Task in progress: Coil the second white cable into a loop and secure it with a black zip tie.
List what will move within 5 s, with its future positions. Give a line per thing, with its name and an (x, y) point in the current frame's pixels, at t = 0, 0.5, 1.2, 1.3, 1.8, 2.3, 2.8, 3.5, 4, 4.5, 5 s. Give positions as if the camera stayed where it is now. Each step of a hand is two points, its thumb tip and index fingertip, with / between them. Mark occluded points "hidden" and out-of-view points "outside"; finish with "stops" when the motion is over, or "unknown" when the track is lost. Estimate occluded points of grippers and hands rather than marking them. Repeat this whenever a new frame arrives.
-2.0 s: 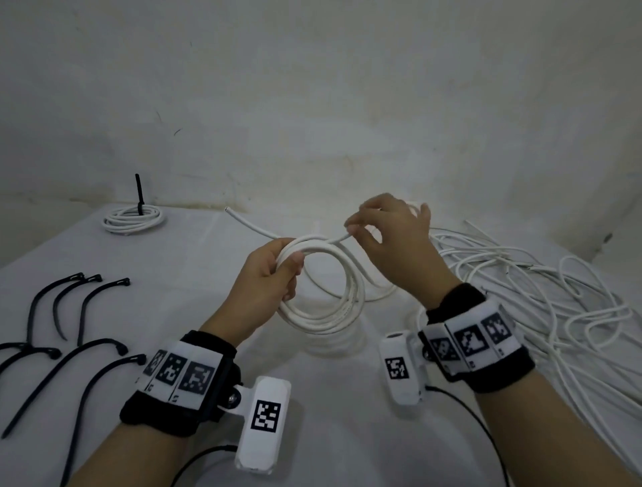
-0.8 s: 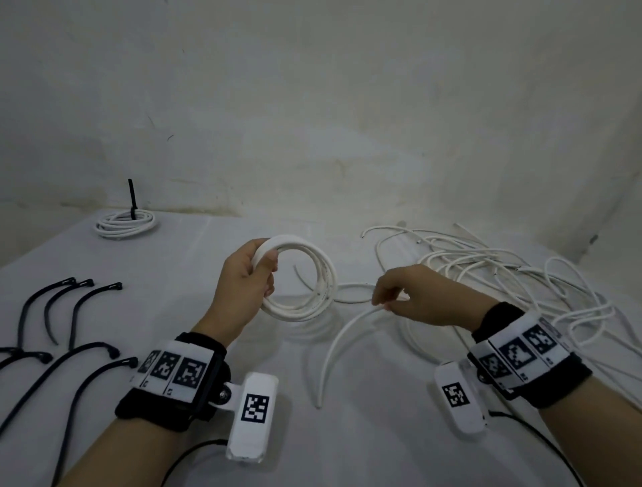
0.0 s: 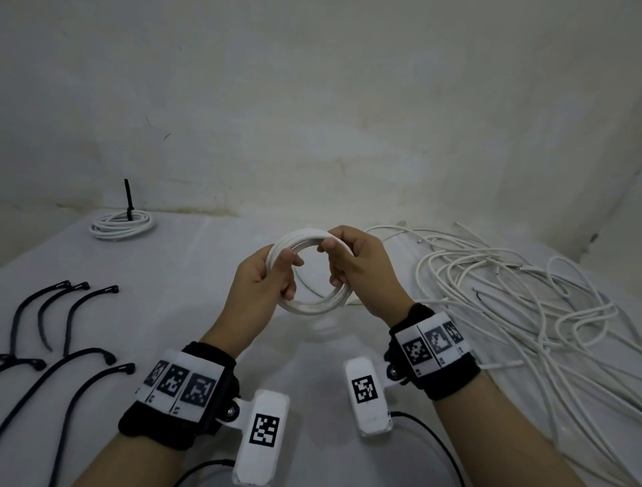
coiled white cable: (310, 271) (306, 253) (336, 254) (335, 256) (327, 268) (320, 279) (314, 285) (314, 287) (306, 262) (300, 282) (313, 292)
left hand: (288, 242)/(300, 263) (274, 246)/(296, 278) (297, 264)/(306, 252) (294, 259)/(304, 242) (291, 263)/(307, 237) (284, 251)/(309, 266) (299, 266)/(310, 272) (294, 262)/(302, 271) (285, 243)/(295, 253) (271, 232)/(289, 263) (295, 250)/(299, 275)
right hand: (319, 236)/(322, 252) (339, 201)/(349, 242) (382, 218)/(375, 256) (377, 221)/(371, 259) (358, 229)/(359, 266) (335, 233)/(348, 265) (324, 236)/(330, 268) (332, 240)/(347, 216) (319, 245)/(336, 244) (314, 245)/(326, 242) (339, 237)/(338, 248)

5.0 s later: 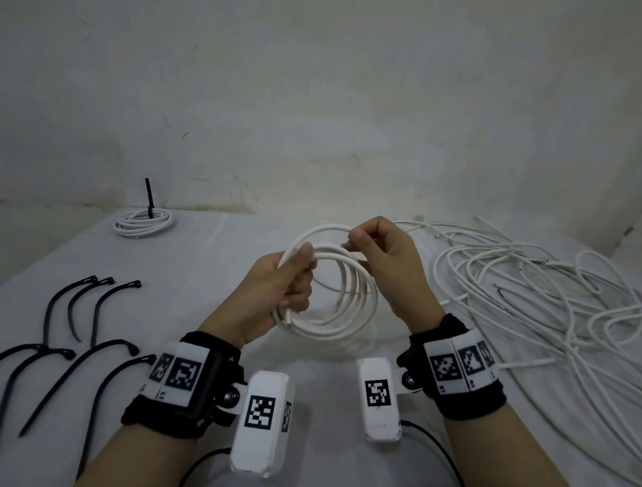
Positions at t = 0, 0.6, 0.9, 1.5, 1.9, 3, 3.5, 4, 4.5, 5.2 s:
coiled white cable: (327, 286) (320, 269) (322, 272) (323, 279) (304, 257) (301, 264) (339, 311) (340, 310) (347, 289) (344, 295)
left hand: (309, 243)/(313, 269) (289, 230)/(292, 258) (293, 232)/(309, 255) (289, 236)/(316, 253) (258, 219)/(276, 238) (257, 221)/(279, 243) (326, 246)/(341, 290) (340, 274)/(348, 290) (341, 264)/(339, 278) (302, 233)/(343, 277)
right hand: (354, 231)/(353, 242) (363, 237)/(364, 250) (337, 233)/(341, 203) (338, 229)/(331, 233) (349, 237)/(333, 229) (370, 330)/(349, 333) (317, 275)/(307, 278) (328, 258)/(323, 264) (367, 235)/(367, 250) (362, 246)/(353, 249)

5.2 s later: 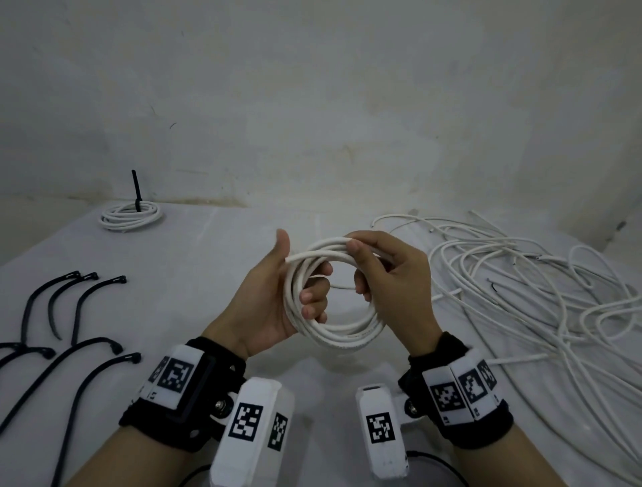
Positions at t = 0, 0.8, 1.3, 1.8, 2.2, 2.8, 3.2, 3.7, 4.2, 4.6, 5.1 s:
coiled white cable: (335, 292) (336, 299) (332, 289) (330, 281) (320, 286) (325, 288) (326, 289) (334, 290) (329, 290) (332, 287) (334, 292)
left hand: (291, 228)/(334, 274) (339, 289)/(333, 291) (322, 257)/(320, 281) (298, 235)/(314, 259) (302, 239)/(308, 265) (288, 226)/(305, 270) (299, 234)/(303, 272) (312, 246)/(319, 273) (304, 241)/(305, 270) (300, 238)/(304, 266) (307, 245)/(306, 271)
right hand: (353, 241)/(345, 244) (348, 243)/(342, 251) (362, 237)/(354, 240) (353, 242)/(353, 243) (333, 269)/(334, 269) (330, 275)/(344, 265) (330, 272)/(341, 253) (339, 272)/(353, 271) (370, 246)/(334, 264) (359, 283)/(332, 265) (360, 279)/(351, 269)

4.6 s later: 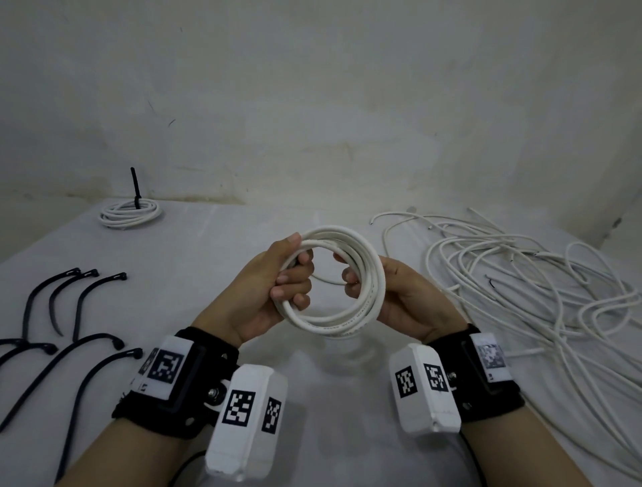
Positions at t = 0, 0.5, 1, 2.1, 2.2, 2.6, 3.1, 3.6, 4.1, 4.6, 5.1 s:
coiled white cable: (332, 281) (333, 287) (315, 258) (321, 273) (319, 269) (320, 278) (313, 263) (315, 277) (302, 282) (300, 286) (312, 260)
black zip tie: (82, 386) (82, 386) (82, 386) (82, 386) (82, 386) (82, 386) (82, 386) (82, 386) (82, 386) (78, 404) (257, 318)
left hand: (300, 233)/(304, 260) (307, 241)/(307, 266) (273, 217)/(286, 249) (301, 243)/(317, 226) (303, 241)/(315, 223) (291, 265)/(318, 233) (287, 242)/(301, 218) (302, 240)/(312, 232) (132, 330)/(121, 331) (106, 368)/(96, 372) (269, 307)/(273, 309)
right hand: (359, 277)/(332, 260) (359, 274)/(350, 264) (337, 206)/(319, 240) (333, 252)/(327, 233) (338, 246)/(329, 224) (334, 255)/(320, 241) (334, 194)/(328, 247) (332, 215)/(337, 258) (320, 221)/(325, 265) (319, 224)/(325, 268) (335, 208)/(345, 262)

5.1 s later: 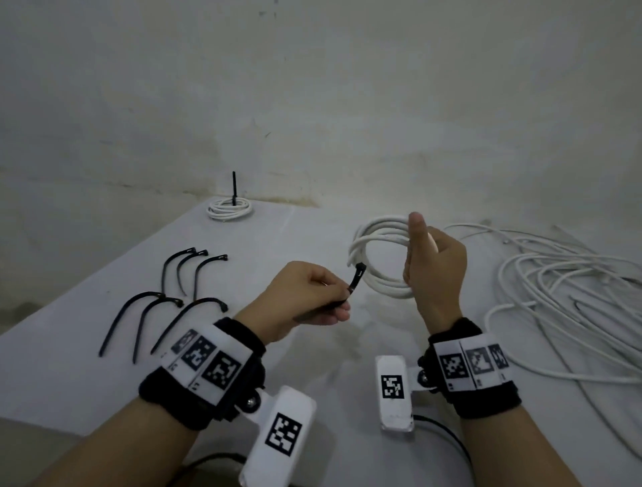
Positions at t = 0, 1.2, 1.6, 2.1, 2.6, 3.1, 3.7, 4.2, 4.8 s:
coiled white cable: (387, 256) (377, 266) (375, 272) (374, 273) (374, 269) (364, 278) (376, 300) (370, 306) (362, 308)
black zip tie: (336, 299) (351, 268) (355, 269) (362, 242) (377, 214) (364, 229) (379, 255) (382, 262) (379, 264)
left hand: (346, 291)/(350, 294) (358, 261)/(371, 255) (358, 260)/(367, 259) (362, 241)/(373, 238) (386, 215)/(366, 214) (369, 230)/(357, 234) (394, 251)/(383, 256) (385, 259)/(374, 270) (383, 261)/(372, 272)
right hand: (414, 211)/(416, 261) (388, 226)/(387, 263) (382, 228)/(400, 265) (385, 231)/(375, 249) (392, 225)/(382, 241) (381, 232)/(357, 246) (394, 242)/(378, 247) (391, 244)/(378, 235) (388, 249)/(382, 244)

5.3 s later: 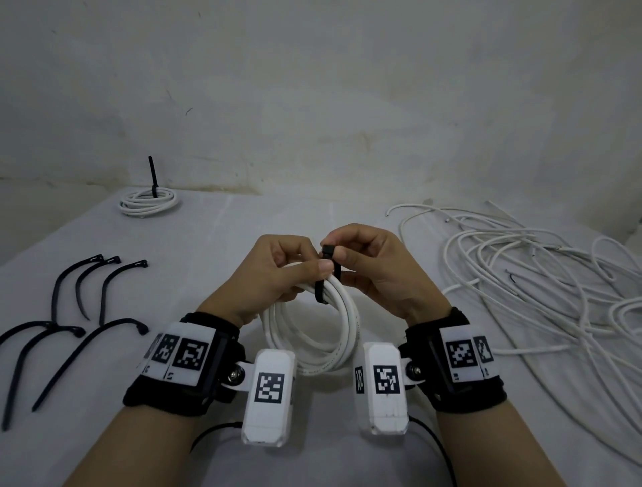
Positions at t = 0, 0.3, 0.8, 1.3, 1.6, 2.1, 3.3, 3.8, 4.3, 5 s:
coiled white cable: (310, 320) (318, 314) (318, 312) (322, 308) (318, 311) (325, 322) (331, 273) (327, 242) (316, 251) (304, 242)
black zip tie: (325, 269) (330, 274) (335, 265) (330, 260) (323, 265) (338, 258) (313, 223) (305, 197) (322, 192) (280, 185)
left hand: (332, 262)/(320, 277) (344, 263)/(329, 273) (345, 277)/(329, 274) (347, 244)/(339, 250) (334, 245)/(334, 263) (339, 256)/(346, 279) (307, 220)/(313, 225) (294, 221)/(323, 233) (304, 230)/(285, 203) (259, 206)/(282, 214)
right hand: (334, 252)/(327, 244) (333, 254)/(329, 249) (335, 252)/(325, 251) (335, 243)/(335, 241) (334, 235)/(333, 243) (352, 221)/(358, 232) (329, 237)/(326, 245) (343, 222)/(359, 210) (338, 229)/(330, 216) (313, 248)/(319, 226)

